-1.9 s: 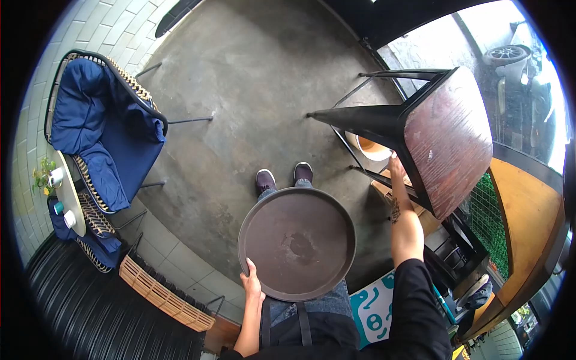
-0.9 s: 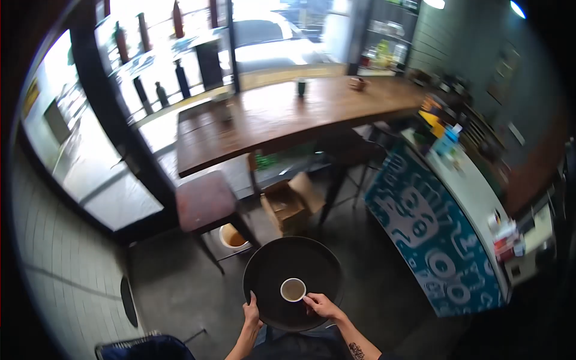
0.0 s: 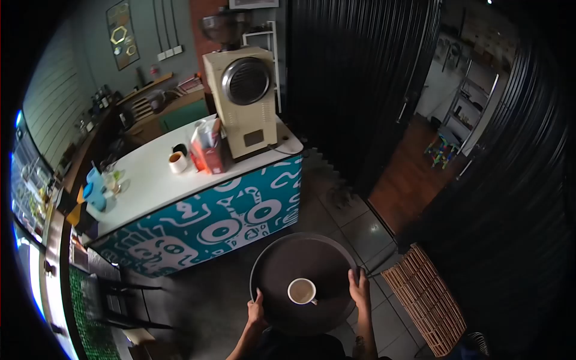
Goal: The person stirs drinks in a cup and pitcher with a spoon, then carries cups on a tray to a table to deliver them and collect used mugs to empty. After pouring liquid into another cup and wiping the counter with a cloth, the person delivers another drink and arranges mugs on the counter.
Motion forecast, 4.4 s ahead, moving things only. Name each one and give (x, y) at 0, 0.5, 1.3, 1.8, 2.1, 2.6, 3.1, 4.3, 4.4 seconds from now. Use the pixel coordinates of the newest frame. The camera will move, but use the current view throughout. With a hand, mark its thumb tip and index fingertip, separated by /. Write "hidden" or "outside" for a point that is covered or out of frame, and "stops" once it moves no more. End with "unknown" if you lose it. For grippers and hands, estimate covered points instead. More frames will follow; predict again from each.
round dark serving tray: (305, 283) (334, 200) (322, 125) (298, 108) (280, 106) (253, 94) (225, 91) (186, 103) (186, 103)
white mug of milky coffee: (301, 292) (333, 202) (327, 122) (302, 103) (284, 102) (256, 90) (228, 87) (187, 96) (188, 96)
left hand: (254, 289)/(264, 297) (297, 187)/(303, 196) (310, 122)/(312, 128) (290, 107)/(290, 112) (275, 103)/(276, 109) (249, 91)/(253, 100) (221, 93)/(226, 95) (177, 108)/(182, 111) (176, 107)/(182, 111)
right hand: (353, 271)/(357, 269) (377, 199)/(379, 202) (343, 109)/(343, 112) (308, 89)/(311, 93) (286, 90)/(287, 93) (256, 81)/(255, 84) (229, 79)/(226, 79) (191, 95)/(192, 97) (191, 94)/(192, 96)

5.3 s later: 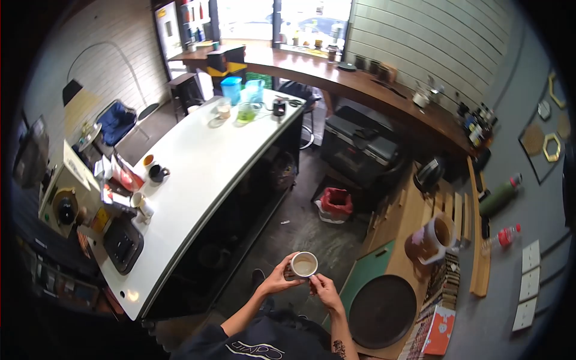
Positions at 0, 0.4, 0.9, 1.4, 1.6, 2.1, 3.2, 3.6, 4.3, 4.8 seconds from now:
white mug of milky coffee: (303, 265) (225, 218) (171, 192) (166, 178) (162, 180) (155, 185) (149, 189) (149, 189) (146, 196) (144, 203)
left hand: (304, 281)/(300, 253) (235, 235)/(227, 211) (183, 205)/(170, 190) (178, 189)/(162, 185) (173, 192)/(158, 192) (148, 207)/(139, 210) (141, 212)/(135, 208) (142, 213)/(136, 210) (136, 216)/(132, 210) (134, 215)/(128, 211)
right hand: (313, 276)/(310, 283) (243, 232)/(243, 241) (188, 201)/(190, 209) (179, 184)/(185, 190) (175, 185)/(181, 191) (166, 189)/(172, 197) (161, 196)/(167, 203) (160, 196)/(167, 204) (158, 201)/(165, 208) (156, 207)/(164, 212)

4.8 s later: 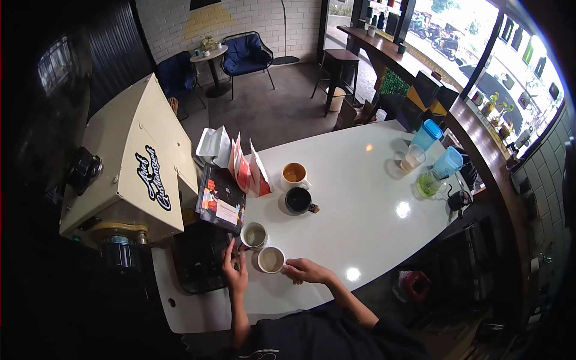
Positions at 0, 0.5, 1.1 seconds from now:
left hand: (242, 253)/(234, 240) (251, 265)/(246, 253) (286, 274)/(285, 265)
right hand: (285, 266)/(290, 274) (326, 208)/(324, 211) (309, 180)/(310, 182)

